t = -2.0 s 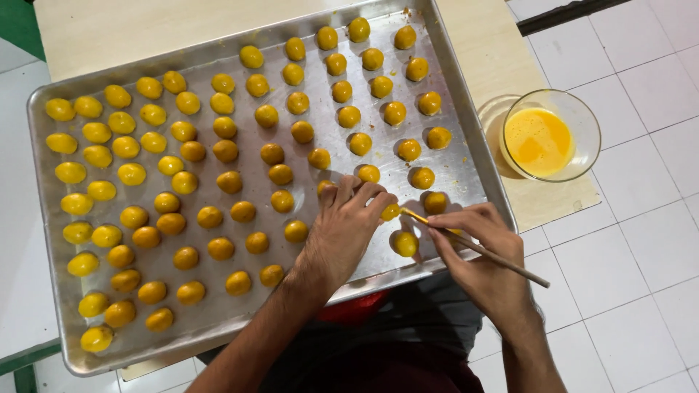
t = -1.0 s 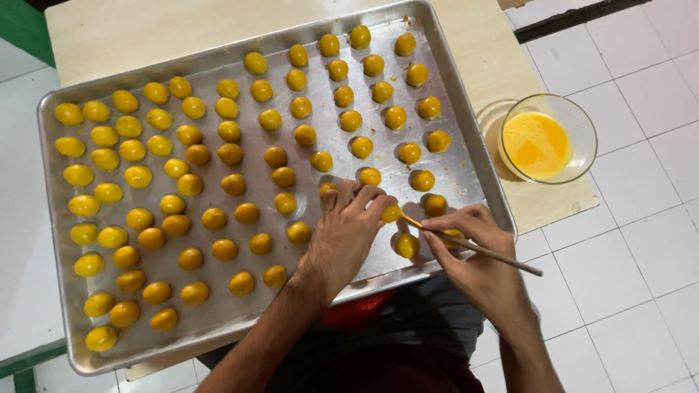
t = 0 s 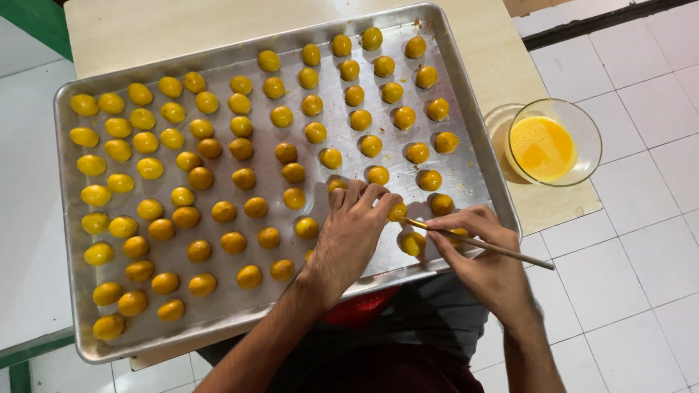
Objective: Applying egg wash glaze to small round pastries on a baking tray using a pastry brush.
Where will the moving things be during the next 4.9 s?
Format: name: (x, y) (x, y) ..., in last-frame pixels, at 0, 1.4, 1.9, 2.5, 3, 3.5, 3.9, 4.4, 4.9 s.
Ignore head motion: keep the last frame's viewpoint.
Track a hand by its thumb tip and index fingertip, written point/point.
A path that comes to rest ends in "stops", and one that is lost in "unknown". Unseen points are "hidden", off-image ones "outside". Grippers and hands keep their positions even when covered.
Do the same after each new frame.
thin wooden-handled pastry brush: (478, 243) (468, 252) (482, 245) (498, 231) (487, 224) (518, 252) (498, 261) (541, 256) (611, 251)
left hand: (373, 215)/(396, 202) (394, 217)/(400, 207) (393, 222)/(396, 193) (394, 223)/(387, 194) (391, 226)/(384, 197) (400, 253)/(399, 223) (395, 261)/(393, 232) (376, 222)/(368, 199) (384, 212)/(378, 189)
right hand: (430, 233)/(426, 223) (425, 241)/(421, 236) (435, 240)/(429, 225) (445, 224)/(443, 209) (437, 221)/(436, 206) (462, 240)/(460, 232) (444, 253)/(441, 245) (480, 240)/(482, 223) (564, 209)/(568, 206)

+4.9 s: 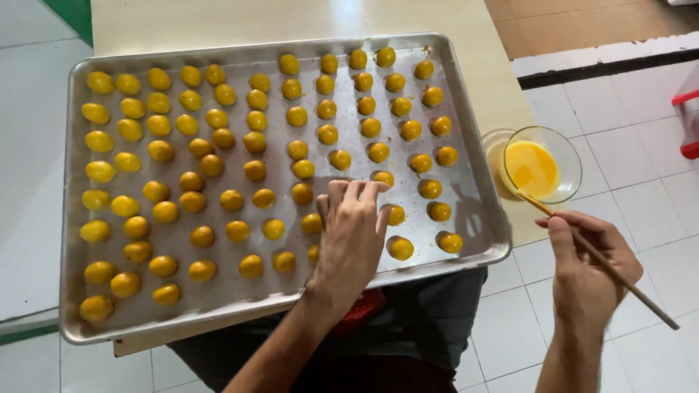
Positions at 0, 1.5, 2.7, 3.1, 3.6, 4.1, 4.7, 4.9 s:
thin wooden-handled pastry brush: (594, 255) (602, 211) (607, 219) (608, 225) (602, 231) (609, 217) (471, 177) (461, 175)
left hand: (391, 211)/(387, 189) (381, 202)/(374, 176) (392, 191)/(385, 161) (393, 196)/(386, 174) (389, 197)/(379, 175) (385, 196)/(376, 174) (387, 190)/(378, 170) (387, 189)/(382, 169)
right hand: (554, 218)/(558, 215) (566, 191)/(565, 186) (575, 188)/(574, 185) (581, 191)/(587, 185) (577, 196)/(581, 192) (591, 193)/(595, 184) (419, 176)/(418, 164) (412, 176)/(410, 164)

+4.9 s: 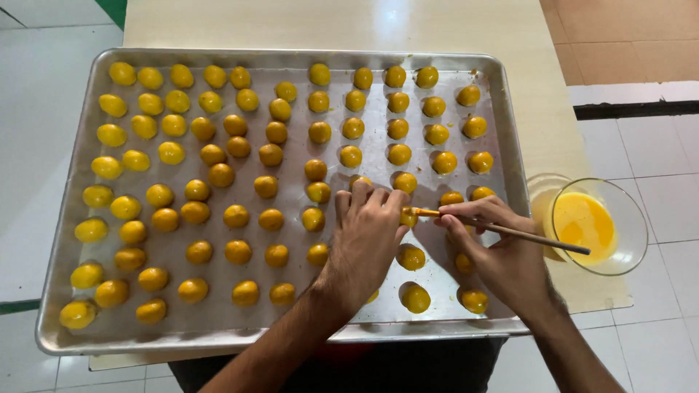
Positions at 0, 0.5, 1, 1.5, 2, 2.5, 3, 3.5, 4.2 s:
thin wooden-handled pastry brush: (498, 229) (511, 241) (504, 233) (512, 244) (501, 247) (504, 250) (497, 246) (505, 250) (497, 263)
right hand: (438, 221)/(439, 206) (456, 229)/(454, 213) (450, 224)/(447, 208) (454, 232)/(451, 217) (451, 240)/(442, 231) (448, 243)/(442, 229) (447, 241)/(442, 225) (454, 237)/(451, 220) (440, 253)/(436, 238)

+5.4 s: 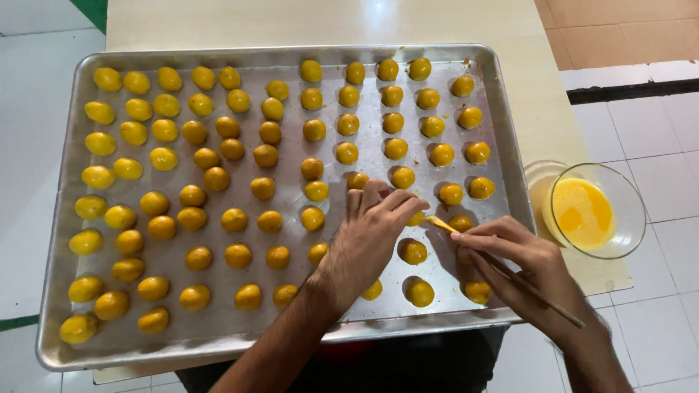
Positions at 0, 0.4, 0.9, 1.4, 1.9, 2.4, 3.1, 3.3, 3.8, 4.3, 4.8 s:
thin wooden-handled pastry brush: (506, 271) (500, 272) (507, 270) (514, 262) (512, 263) (523, 253) (509, 261) (517, 259) (516, 254) (519, 257) (520, 236)
left hand: (388, 226)/(427, 210) (403, 227)/(424, 203) (415, 230)/(422, 212) (417, 226)/(417, 202) (410, 226)/(411, 204) (407, 230)/(418, 211) (408, 233)/(419, 213) (406, 232)/(419, 211) (404, 232)/(417, 213) (405, 232)/(409, 210) (423, 232)/(416, 212)
right hand: (471, 261)/(450, 238) (462, 263)/(443, 245) (463, 259)/(453, 251) (469, 250)/(460, 244) (468, 255)/(460, 245) (475, 247)/(470, 229) (462, 259)/(456, 242) (474, 251)/(462, 240) (472, 247)/(462, 235) (470, 253)/(464, 235) (468, 227)/(467, 206)

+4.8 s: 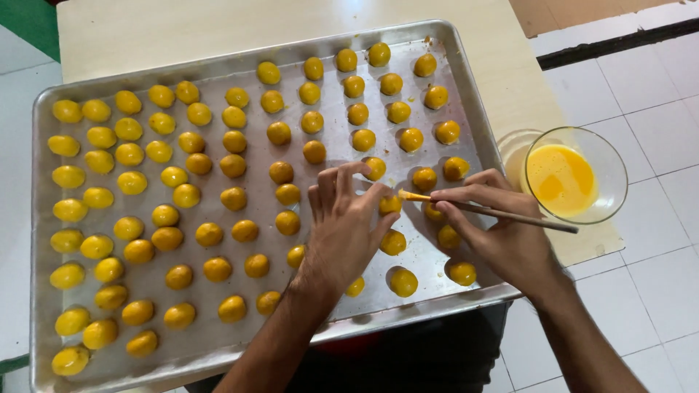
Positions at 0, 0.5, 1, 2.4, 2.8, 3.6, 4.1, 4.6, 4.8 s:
thin wooden-handled pastry brush: (487, 212) (484, 210) (478, 202) (483, 215) (487, 221) (494, 220) (650, 192) (681, 223) (673, 222)
left hand: (396, 220)/(386, 201) (392, 219)/(380, 199) (385, 218)/(379, 199) (386, 217)/(382, 198) (384, 218)/(379, 201) (347, 213)/(365, 194) (357, 196)/(366, 186) (361, 193)/(365, 183) (353, 190)/(363, 182)
right hand: (436, 209)/(431, 189) (438, 210)/(433, 199) (429, 203)/(421, 189) (434, 211)/(427, 201) (436, 216)/(427, 205) (445, 222)/(433, 205) (627, 171)/(624, 176) (620, 190)/(617, 186) (623, 188)/(622, 185)

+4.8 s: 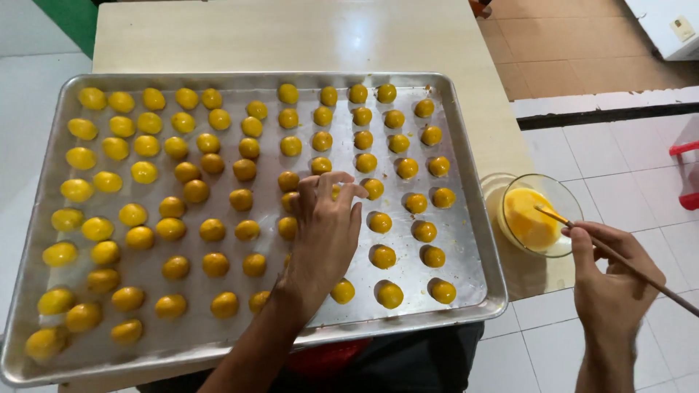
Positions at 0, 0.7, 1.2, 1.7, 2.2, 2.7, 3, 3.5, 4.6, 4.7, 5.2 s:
thin wooden-handled pastry brush: (617, 258) (608, 255) (618, 257) (598, 254) (543, 250) (448, 198) (449, 200) (460, 198) (463, 193) (459, 190) (454, 192)
left hand: (355, 203)/(364, 197) (324, 213)/(357, 190) (331, 210)/(371, 186) (334, 206)/(373, 182) (333, 202)/(371, 179) (361, 201)/(367, 185) (369, 199)/(370, 179) (370, 202)/(366, 184) (372, 205)/(368, 190) (372, 207)/(368, 189) (371, 203)/(370, 184)
right hand: (580, 227)/(579, 224) (581, 226)/(582, 228) (599, 232)/(602, 233) (576, 231)/(572, 229) (502, 217)/(506, 213) (405, 190)/(403, 179) (406, 193)/(403, 182) (414, 191)/(411, 178) (418, 193)/(412, 191) (417, 191)/(411, 190) (412, 187)/(407, 178)

